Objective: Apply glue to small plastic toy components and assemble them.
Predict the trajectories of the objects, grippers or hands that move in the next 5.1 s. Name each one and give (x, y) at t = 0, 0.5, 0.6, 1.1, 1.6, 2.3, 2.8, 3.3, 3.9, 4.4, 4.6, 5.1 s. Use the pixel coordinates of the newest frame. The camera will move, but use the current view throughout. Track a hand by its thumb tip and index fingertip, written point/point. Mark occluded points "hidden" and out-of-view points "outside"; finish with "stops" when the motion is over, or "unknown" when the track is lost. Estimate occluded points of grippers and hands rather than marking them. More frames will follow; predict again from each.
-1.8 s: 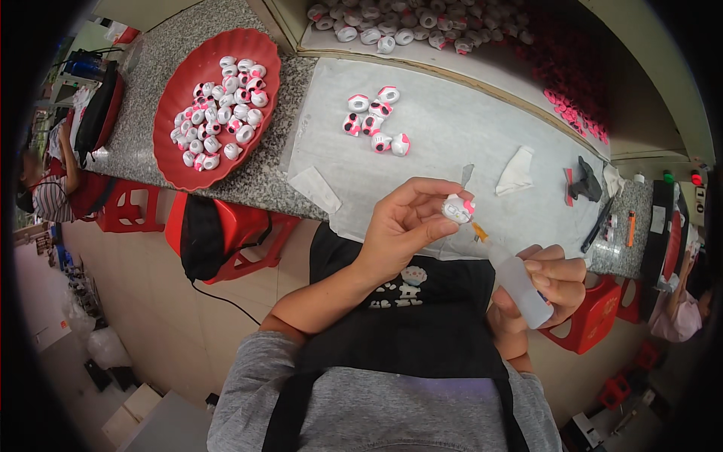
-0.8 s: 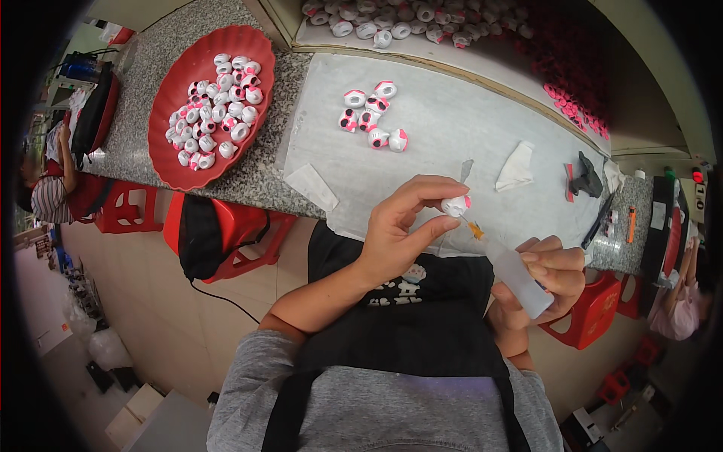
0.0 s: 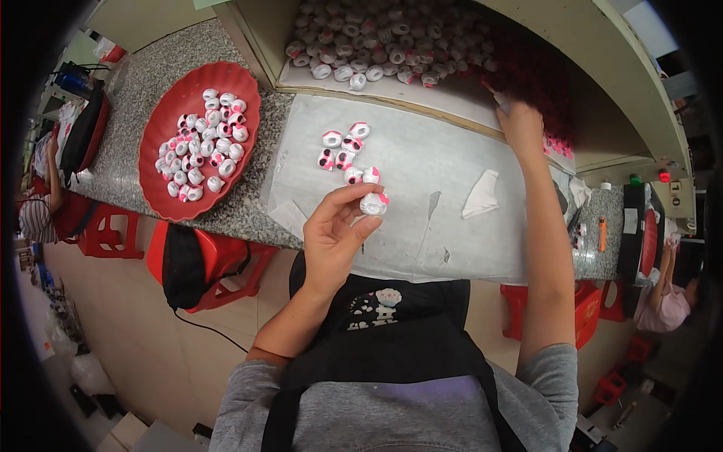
translucent glue bottle with orange nozzle: (503, 103) (496, 139) (504, 147) (479, 249) (477, 248) (464, 251) (461, 247) (460, 248) (456, 245) (451, 245) (448, 246) (466, 238)
white and pink toy head: (374, 203) (384, 207) (389, 209) (409, 224) (424, 241) (426, 247) (423, 245) (421, 243) (418, 242) (411, 241) (408, 243) (336, 188)
tiny pink toy sunglasses: hidden hidden hidden (434, 249) (426, 246) (428, 255) (425, 254) (423, 250) (419, 249) (413, 249) (410, 250) (339, 193)
left hand: (378, 222)/(369, 187) (386, 224)/(380, 188) (392, 225)/(383, 188) (408, 239)/(403, 206) (415, 246)/(425, 229) (416, 260)/(423, 234) (414, 256)/(422, 233) (412, 257)/(418, 231) (410, 256)/(416, 230) (406, 251)/(409, 227) (405, 256)/(405, 231) (338, 201)/(336, 181)
right hand: (501, 109)/(504, 97) (498, 138)/(495, 119) (499, 147)/(497, 124) (442, 254)/(451, 245) (437, 251)/(443, 242) (424, 260)/(432, 233) (424, 260)/(431, 234) (423, 257)/(425, 228) (423, 252)/(424, 225) (417, 253)/(419, 229) (414, 253)/(416, 229) (436, 241)/(439, 212)

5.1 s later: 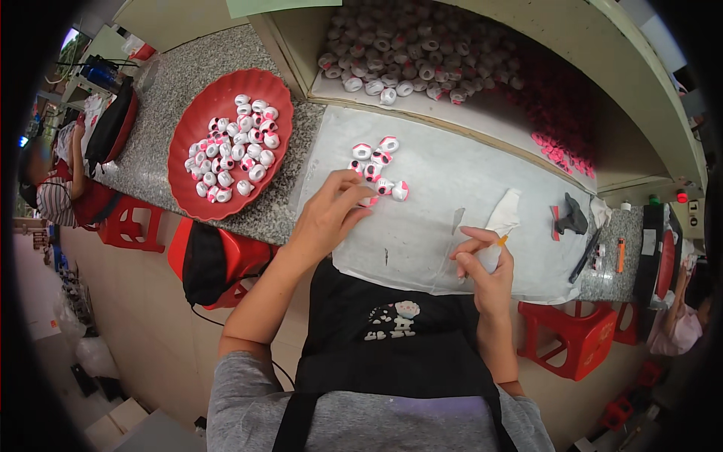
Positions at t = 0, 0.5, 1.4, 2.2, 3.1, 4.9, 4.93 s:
translucent glue bottle with orange nozzle: (489, 257) (510, 264) (512, 308) (495, 312) (496, 312) (512, 203) (507, 213)
white and pink toy head: hidden hidden (438, 240) hidden (444, 243) (441, 224) (447, 226)
left hand: (368, 213)/(368, 193) (462, 98)/(458, 83) (435, 256)/(433, 221) unknown
right hand: (461, 257)/(465, 229) (493, 268)/(511, 237) (487, 318)/(527, 299) (467, 320)/(512, 307) (469, 317)/(514, 306) (484, 207)/(486, 204) (480, 214)/(483, 210)

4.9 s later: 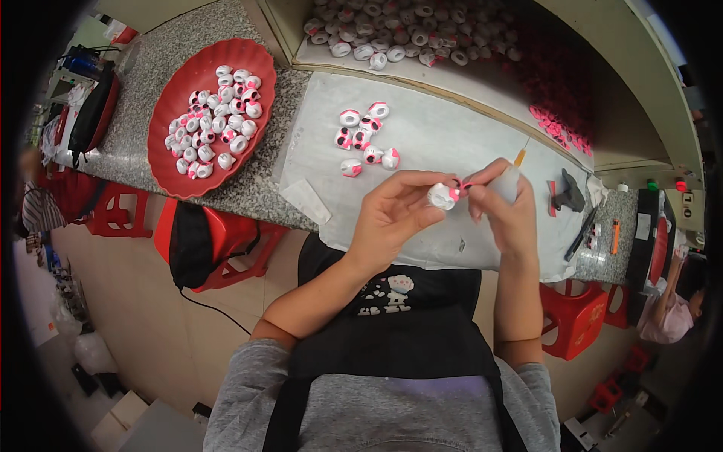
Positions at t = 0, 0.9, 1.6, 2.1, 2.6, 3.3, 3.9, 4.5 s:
translucent glue bottle with orange nozzle: (506, 184) (492, 232) (500, 242) (484, 242) (479, 236) (475, 234) (479, 230) (510, 233)
white and pink toy head: (443, 197) (449, 224) (451, 229) (451, 237) (446, 234) (442, 226) (446, 226) hidden
tiny pink toy sunglasses: (461, 185) (462, 213) (451, 235) (452, 245) (448, 242) (442, 234) (448, 235) hidden
left hand: (437, 216)/(438, 177) (444, 240)/(446, 202) (438, 240)/(449, 217) (438, 248)/(452, 222) (433, 241)/(443, 224) (431, 237)/(444, 212) (438, 239)/(447, 220) (425, 127)/(435, 110)
right hand: (478, 185)/(480, 181) (469, 223)/(471, 207) (459, 241)/(469, 234) (444, 252)/(457, 217) (438, 248)/(447, 223) (441, 241)/(445, 215) (448, 242)/(450, 217) (485, 231)/(488, 204)

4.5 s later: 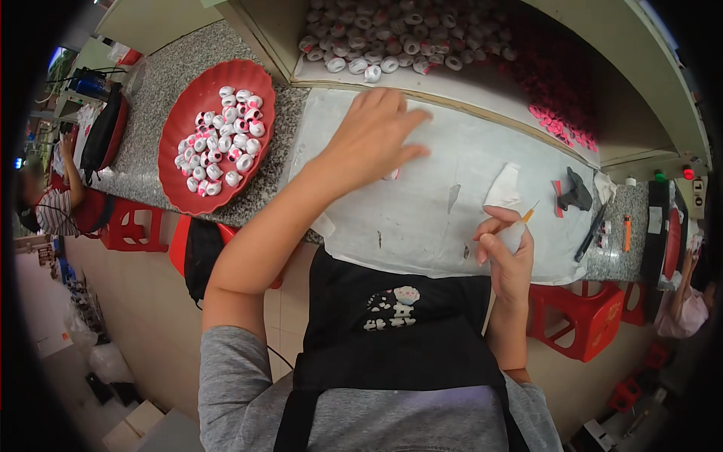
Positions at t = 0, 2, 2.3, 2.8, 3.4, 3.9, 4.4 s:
translucent glue bottle with orange nozzle: (511, 236) (498, 301) (497, 302) (498, 303) (493, 301) (507, 292) (533, 77)
white and pink toy head: hidden (435, 230) (436, 231) (439, 232) (437, 235) (428, 225) (398, 201)
left hand: (419, 135)/(427, 118) (429, 247)/(433, 210) unknown
right hand: (485, 235)/(488, 208) (460, 312)/(511, 295) (459, 314)/(510, 297) (466, 313)/(516, 299) (461, 312)/(510, 296) (478, 295)/(525, 282) (523, 79)/(531, 73)

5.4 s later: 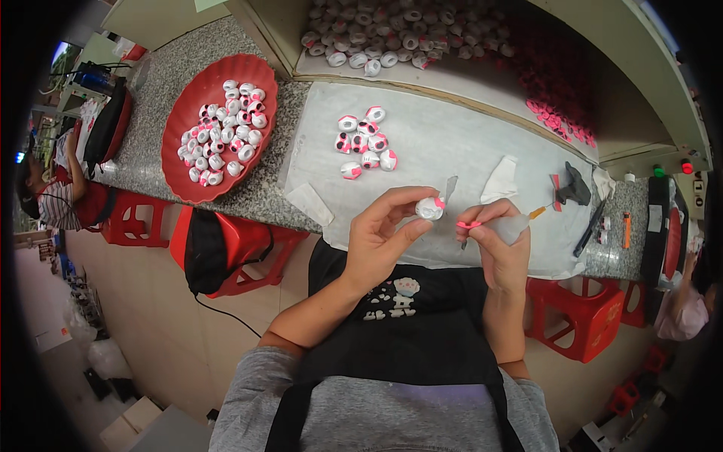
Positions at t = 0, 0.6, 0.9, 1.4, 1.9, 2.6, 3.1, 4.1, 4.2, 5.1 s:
translucent glue bottle with orange nozzle: (508, 228) (496, 237) (492, 239) (481, 239) (480, 233) (478, 237) (482, 247) (517, 250) (518, 255) (518, 248)
white and pink toy head: (430, 208) (440, 222) (439, 226) (441, 232) (440, 230) (437, 224) (438, 247) hidden hidden hidden
tiny pink toy sunglasses: (468, 226) (441, 231) (440, 231) (444, 240) (443, 238) (438, 232) (441, 256) hidden hidden hidden
left hand: (427, 227)/(427, 192) (430, 234)/(441, 210) (433, 241)/(442, 216) (430, 243)/(439, 217) (433, 246)/(439, 225) (428, 239)/(435, 212) (434, 261)/(438, 232) (524, 43)/(518, 35) (515, 41)/(508, 41) (530, 18)/(519, 8)
right hand: (473, 228)/(481, 218) (453, 237)/(458, 229) (450, 237)/(458, 228) (439, 248)/(448, 219) (441, 245)/(448, 221) (440, 237)/(442, 210) (445, 258)/(446, 234) (492, 250)/(493, 225) (493, 255)/(493, 231) (494, 243)/(499, 225)

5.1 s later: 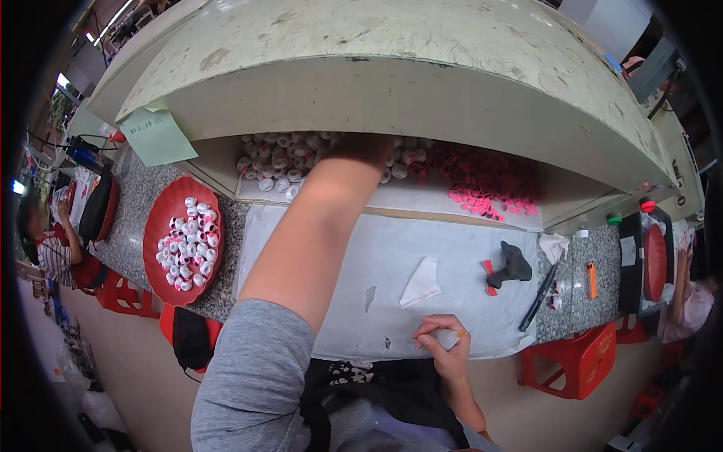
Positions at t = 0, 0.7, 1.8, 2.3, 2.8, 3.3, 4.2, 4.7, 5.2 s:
translucent glue bottle with orange nozzle: (447, 339) (447, 339) (454, 333) (403, 336) (433, 349) (400, 386) stops
white and pink toy head: hidden hidden (414, 143) (377, 307) (348, 321) (351, 322) (356, 324) stops
left hand: (448, 94)/(439, 83) (416, 82)/(407, 65) (411, 163)/(415, 146) (370, 318)/(374, 295) (347, 334)/(348, 314) (349, 337)/(348, 307) (352, 338)/(352, 310) (354, 340)/(355, 308) (360, 341)/(360, 312)
right hand: (422, 337)/(425, 321) (423, 334)/(426, 317) (430, 334)/(444, 304) (401, 346)/(404, 312) (416, 360)/(441, 332) (376, 398)/(419, 377) (370, 398)/(411, 383) stops

